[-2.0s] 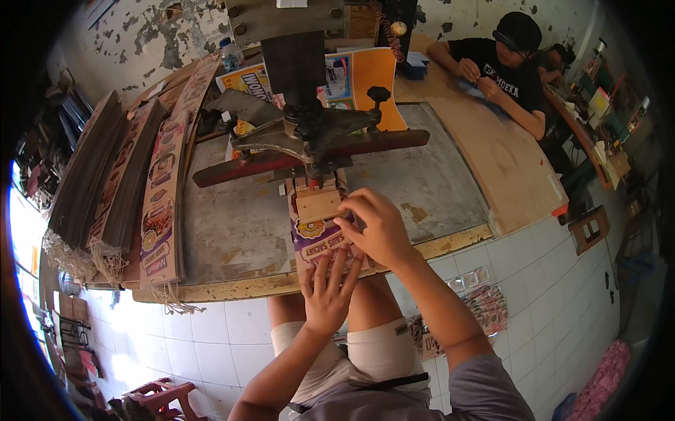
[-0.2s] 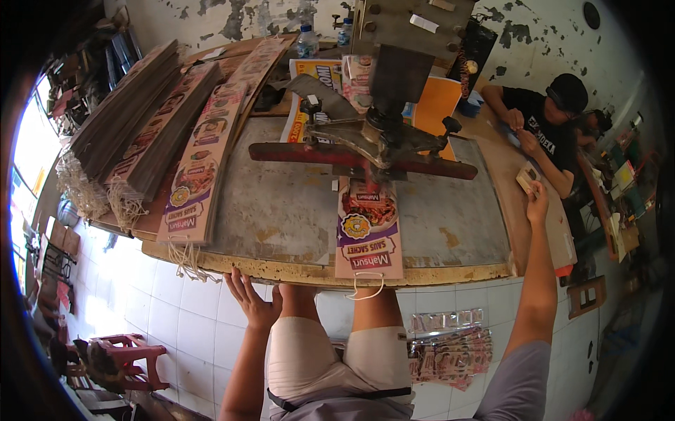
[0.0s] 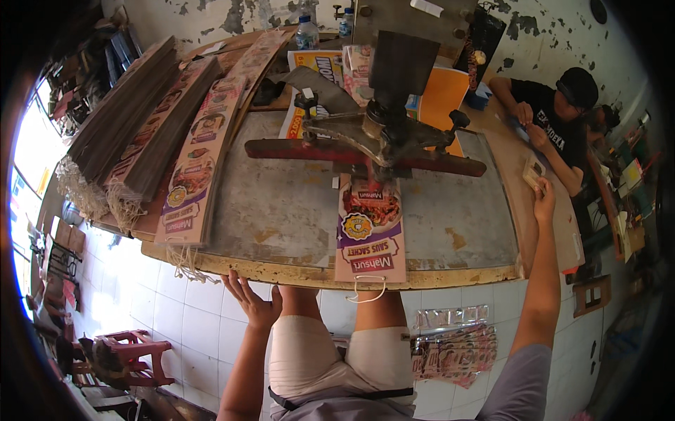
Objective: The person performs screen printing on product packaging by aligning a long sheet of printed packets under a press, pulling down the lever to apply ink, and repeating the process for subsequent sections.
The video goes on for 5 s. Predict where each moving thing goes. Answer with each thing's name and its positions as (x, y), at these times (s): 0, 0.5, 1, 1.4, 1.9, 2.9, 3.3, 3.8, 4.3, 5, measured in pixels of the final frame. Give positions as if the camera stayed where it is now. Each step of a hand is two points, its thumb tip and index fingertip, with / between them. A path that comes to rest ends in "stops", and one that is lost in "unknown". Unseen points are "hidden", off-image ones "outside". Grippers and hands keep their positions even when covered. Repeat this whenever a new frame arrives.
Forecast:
right hand: (537, 185)/(539, 177) (513, 206)/(516, 197) (504, 227)/(506, 221) (505, 228)/(508, 224) stops

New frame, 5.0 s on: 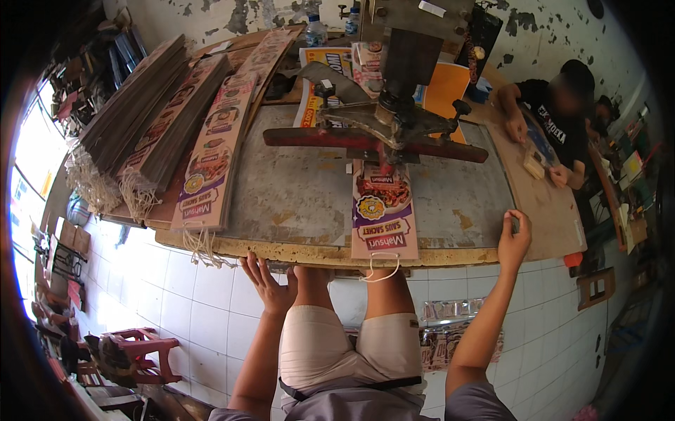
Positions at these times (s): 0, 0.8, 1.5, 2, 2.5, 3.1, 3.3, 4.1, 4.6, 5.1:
printed sachet hanger strip with string loop: (383, 189) (383, 184) (410, 173) (475, 218) (552, 353) (470, 346) hidden hidden hidden hidden
printed sachet hanger strip with string loop: (216, 139) (216, 139) (216, 139) (216, 139) (216, 139) (218, 139) (216, 137) (264, 242) (355, 287) (418, 287)
left hand: (287, 269)/(257, 256) (290, 268)/(265, 251) (287, 268)/(262, 250) (286, 269)/(261, 251) (229, 255)/(212, 240) (205, 229)/(201, 208) (204, 227)/(201, 204) (315, 374)/(326, 358) (337, 371)/(334, 356) (370, 284)/(368, 254)
right hand: (508, 215)/(511, 213) (384, 262)/(392, 218) (444, 256)/(433, 236) (548, 309)/(553, 297) unknown

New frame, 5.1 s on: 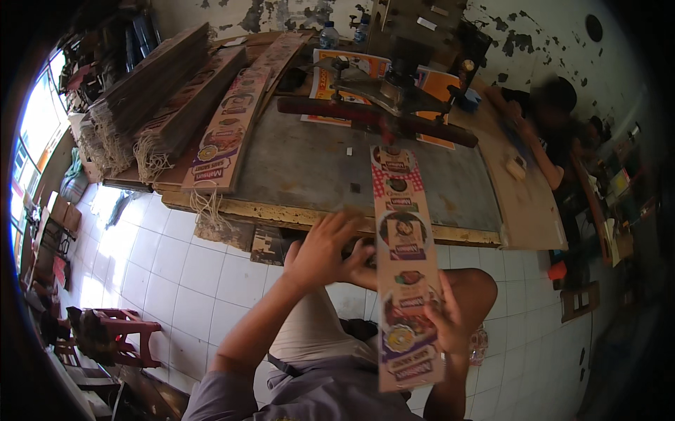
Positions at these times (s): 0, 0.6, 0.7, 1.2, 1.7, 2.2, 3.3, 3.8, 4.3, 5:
printed sachet hanger strip with string loop: (406, 263) (378, 257) (378, 256) (378, 256) (377, 260) (376, 261) (374, 261) (381, 262) (380, 260) (375, 258)
left hand: (363, 251)/(363, 223) (360, 229)/(359, 197) (359, 228)/(358, 197) (360, 228)/(358, 196) (358, 229)/(359, 196) (357, 229)/(360, 196) (356, 230)/(359, 196) (359, 227)/(361, 195) (355, 232)/(357, 197) (353, 235)/(354, 201)
right hand: (429, 306)/(437, 275) (397, 307)/(414, 272) (396, 307)/(413, 272) (402, 303)/(412, 276) (406, 225)/(411, 202) (405, 226)/(409, 202) (403, 228)/(409, 203) (408, 225)/(412, 202) (465, 202)/(470, 189) (517, 179)/(520, 168)

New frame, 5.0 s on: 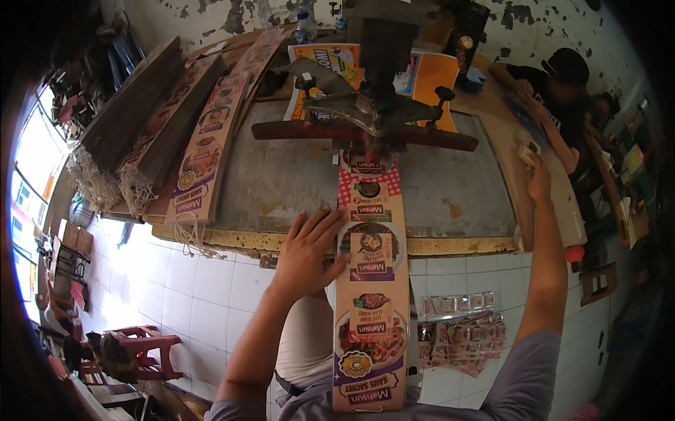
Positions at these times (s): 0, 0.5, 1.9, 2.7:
small wooden block: (528, 154) (519, 167) (365, 180) (365, 181)
right hand: (529, 166)/(532, 153) (520, 178)/(524, 164) (380, 197)/(371, 175) (377, 196)/(373, 174)

